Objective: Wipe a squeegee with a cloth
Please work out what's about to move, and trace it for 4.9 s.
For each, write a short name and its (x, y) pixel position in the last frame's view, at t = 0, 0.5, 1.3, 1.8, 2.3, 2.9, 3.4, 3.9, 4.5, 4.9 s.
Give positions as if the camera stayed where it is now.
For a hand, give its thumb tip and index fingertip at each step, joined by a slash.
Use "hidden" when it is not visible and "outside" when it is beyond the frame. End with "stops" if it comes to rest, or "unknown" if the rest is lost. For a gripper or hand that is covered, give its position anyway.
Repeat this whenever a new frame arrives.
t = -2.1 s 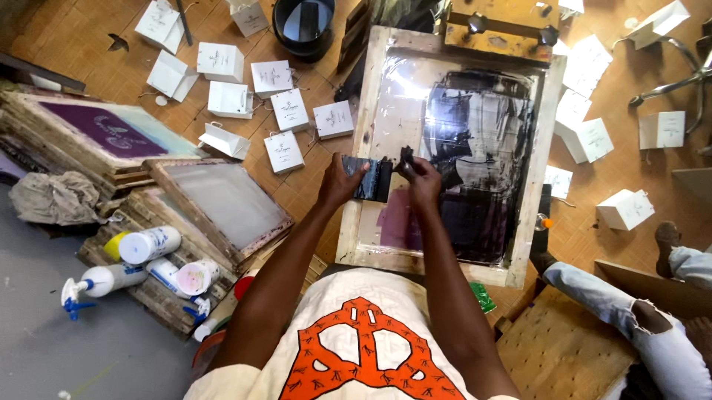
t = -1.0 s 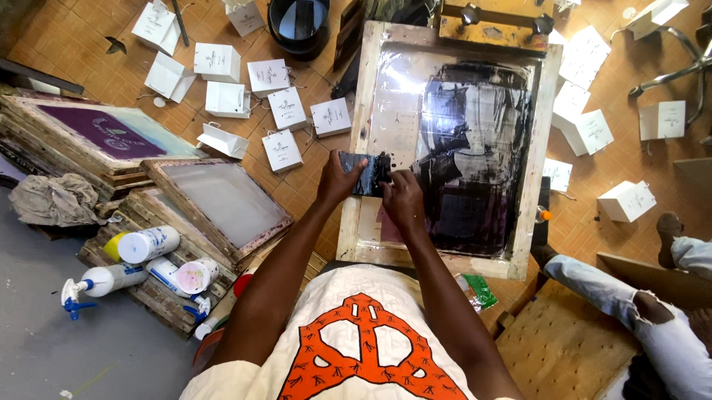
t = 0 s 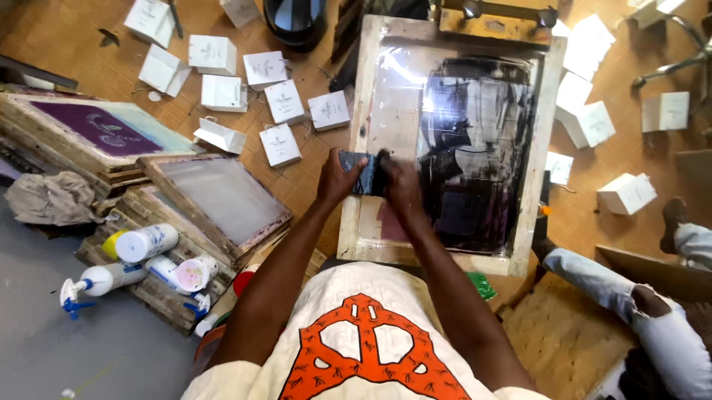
small ink-covered scraper card: (385, 162) (385, 164) (384, 177) (396, 185) (385, 189) (389, 182) (391, 171) (392, 180) (400, 157) (391, 165)
left hand: (368, 160)/(345, 155) (367, 162)/(345, 158) (370, 161)/(347, 156) (372, 162)/(347, 159) (347, 158)/(343, 165) (362, 161)/(351, 162) (358, 149)/(336, 146) (359, 154)/(337, 148) (377, 186)/(363, 177) (377, 190)/(363, 182)
right hand: (386, 175)/(380, 164) (393, 180)/(383, 165) (386, 185)/(378, 173) (395, 202)/(393, 194) (382, 197)/(390, 189) (386, 190)/(389, 188) (386, 183)/(390, 177) (388, 190)/(393, 184) (402, 168)/(406, 162) (395, 177)/(394, 173)

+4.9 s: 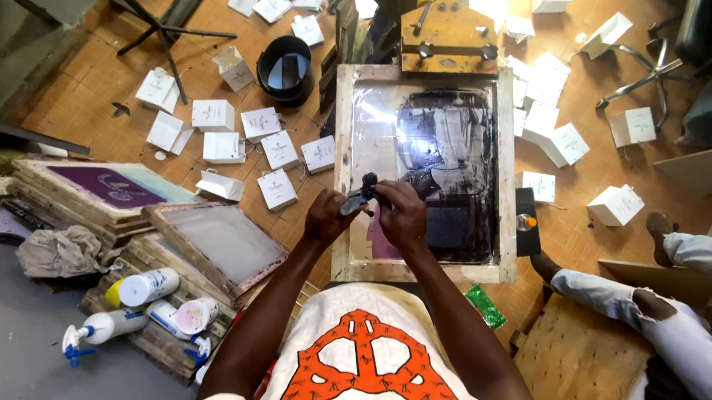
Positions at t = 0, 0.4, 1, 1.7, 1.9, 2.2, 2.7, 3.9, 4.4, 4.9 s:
dark rectangular squeegee: (355, 203) (360, 200) (357, 197) (351, 201) (347, 192) (338, 187) (347, 196) (344, 189) (345, 196) (347, 201)
small ink-covered scraper card: (370, 183) (376, 183) (380, 179) (368, 185) (390, 171) (396, 178) (372, 174) (372, 191) (367, 208) (368, 212)
left hand: (361, 208)/(347, 202) (360, 209)/(347, 202) (360, 206)/(344, 201) (360, 205)/(344, 202) (355, 201)/(333, 200) (327, 175)/(328, 183) (341, 194)/(341, 198) (336, 181)/(323, 174) (333, 184)/(322, 186) (337, 185)/(328, 190)
right hand: (375, 193)/(374, 190) (380, 194)/(377, 190) (384, 186)/(383, 185) (376, 192)/(373, 190) (398, 178)/(396, 176) (401, 188)/(407, 181) (372, 181)/(375, 183) (376, 198)/(376, 195) (367, 212)/(363, 211) (366, 215)/(366, 214)

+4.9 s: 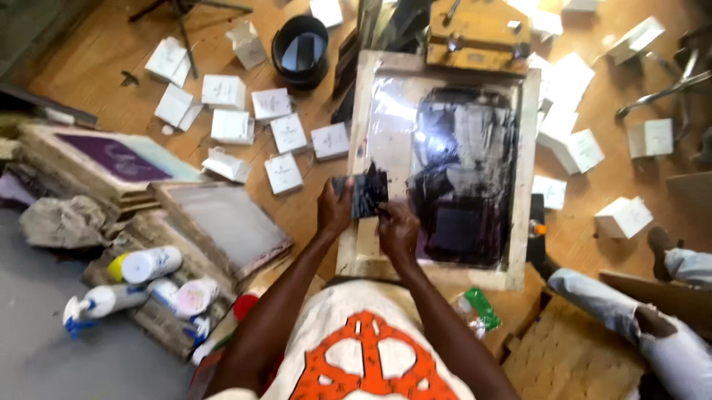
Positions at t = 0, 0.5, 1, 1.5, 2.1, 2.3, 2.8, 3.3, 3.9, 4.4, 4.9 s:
dark rectangular squeegee: (360, 194) (370, 198) (343, 209) (335, 208) (342, 198) (356, 195) (363, 194) (354, 188) (362, 190) (361, 183) (352, 197)
small ink-covered scraper card: (380, 208) (384, 176) (391, 166) (379, 157) (385, 164) (377, 175) (385, 196) (378, 189) (363, 187) (355, 187) (430, 183)
left hand: (353, 179)/(342, 181) (368, 180)/(358, 187) (332, 192)/(331, 202) (321, 192)/(326, 202) (324, 187)/(339, 190) (339, 181)/(352, 181) (349, 180)/(350, 186) (348, 192)/(361, 196) (355, 202)/(359, 207) (353, 201)/(362, 206) (333, 184)/(343, 202)
right hand: (379, 210)/(379, 209) (385, 184)/(388, 179) (398, 168)/(397, 165) (378, 168)/(385, 146) (388, 168)/(393, 152) (378, 178)/(378, 164) (390, 202)/(381, 192) (389, 192)/(391, 184) (369, 186)/(364, 185) (350, 206)/(355, 186) (435, 191)/(441, 182)

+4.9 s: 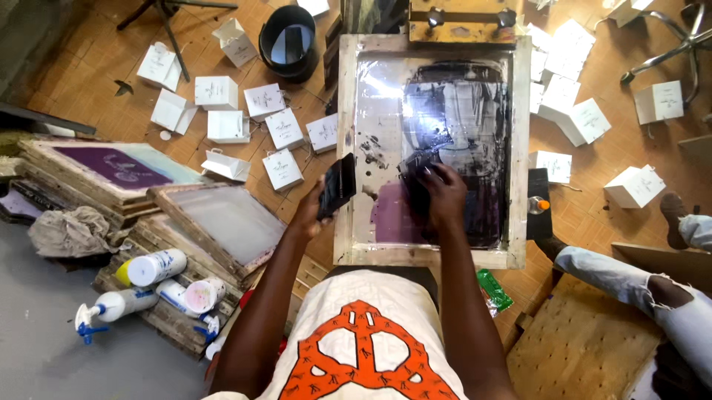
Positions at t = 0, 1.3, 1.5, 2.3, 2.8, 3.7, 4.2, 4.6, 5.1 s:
dark rectangular squeegee: (337, 186) (364, 181) (366, 174) (335, 151) (335, 151) (335, 151) (335, 151) (335, 151) (361, 153)
small ink-covered scraper card: (421, 166) (414, 209) (417, 205) hidden hidden hidden (398, 177) stops
crumpled beige cloth: (70, 231) (70, 231) (70, 231) (70, 231) (62, 245) (112, 229) (150, 256) (272, 211) (446, 157)
left hand: (322, 175)/(335, 192) (331, 168)/(329, 177) (321, 174)/(319, 183) (132, 282)/(142, 279) (108, 251)/(93, 268) (99, 254)/(103, 243) (138, 260)/(146, 244) (241, 192)/(240, 178) (355, 130)/(324, 142)
right hand: (425, 173)/(431, 163) (408, 201)/(408, 192) (407, 193)/(405, 182) (153, 244)/(152, 234) (95, 243)/(81, 239) (143, 209)/(142, 201) (134, 252)/(135, 222) (261, 209)/(266, 181) (406, 150)/(411, 132)

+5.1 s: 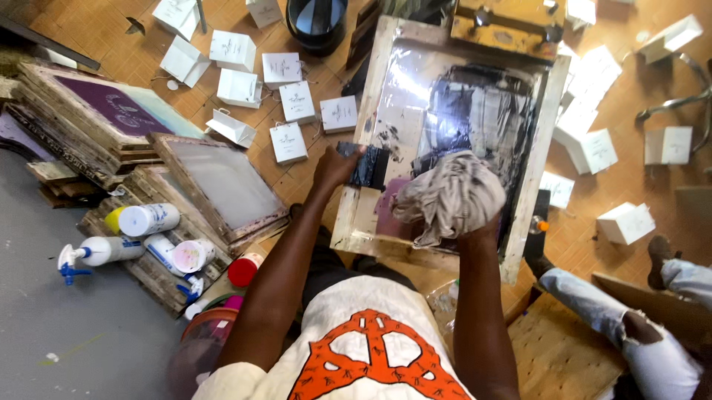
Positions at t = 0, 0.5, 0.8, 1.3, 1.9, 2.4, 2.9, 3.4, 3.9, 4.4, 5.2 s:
dark rectangular squeegee: (364, 166) (333, 165) (310, 169) (310, 153) (304, 140) (285, 140) (308, 159) (310, 176) (292, 165) (289, 164) (276, 153)
crumpled beige cloth: (451, 198) (388, 156) (335, 175) (328, 171) (320, 147) (286, 127) (314, 106) (340, 118) (318, 159) (320, 132) (310, 157)
left hand: (368, 148)/(334, 151) (338, 150)/(334, 165) (304, 152)/(305, 167) (285, 141)/(283, 152) (277, 144)/(284, 143) (274, 148)/(275, 146) (286, 171)/(292, 173) (276, 185)/(295, 189) (284, 189)/(286, 211) (251, 168)/(256, 178) (240, 155)/(241, 153)
right hand: (414, 182)/(423, 165) (351, 181)/(364, 144) (335, 167)/(334, 150) (320, 178)/(322, 159) (328, 117)/(321, 102) (279, 129)/(278, 109) (300, 100)/(306, 83) (344, 113)/(351, 101) (308, 158)/(316, 129) (299, 148)/(319, 119) (325, 191)/(319, 162)

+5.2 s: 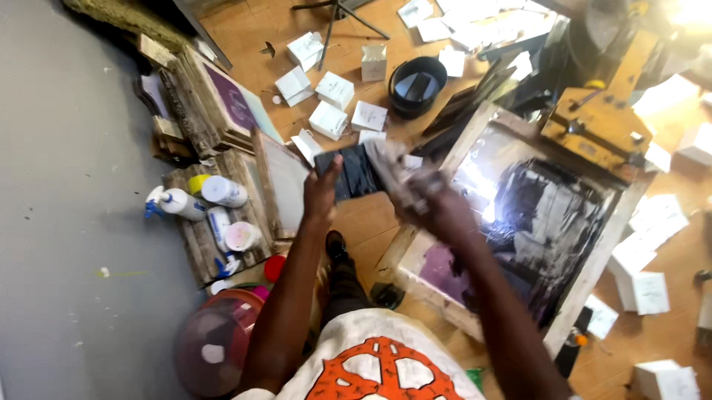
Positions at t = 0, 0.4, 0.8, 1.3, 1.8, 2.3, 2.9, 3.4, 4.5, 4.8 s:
dark rectangular squeegee: (348, 172) (339, 173) (345, 185) (337, 179) (339, 175) (342, 181) (320, 165) (346, 167) (363, 187) (355, 189)
crumpled beige cloth: (400, 178) (488, 125) (371, 153) (375, 175) (433, 161) (379, 185) (362, 217) (373, 179) (400, 134) (393, 166)
left hand: (341, 159)/(339, 159) (328, 158)/(327, 159) (352, 169)/(352, 181) (335, 156)/(342, 171) (316, 158)/(321, 170) (352, 175)/(339, 184) (301, 162)/(314, 165) (339, 163)/(348, 161) (351, 185)/(352, 187) (344, 185)/(347, 185)
right hand: (401, 212)/(405, 185) (534, 116)/(530, 110) (361, 194)/(362, 163) (357, 215)/(353, 199) (437, 169)/(430, 154) (382, 166)/(385, 150) (370, 223)/(364, 209) (352, 204)/(385, 163) (379, 134)/(400, 114) (380, 180)/(406, 161)

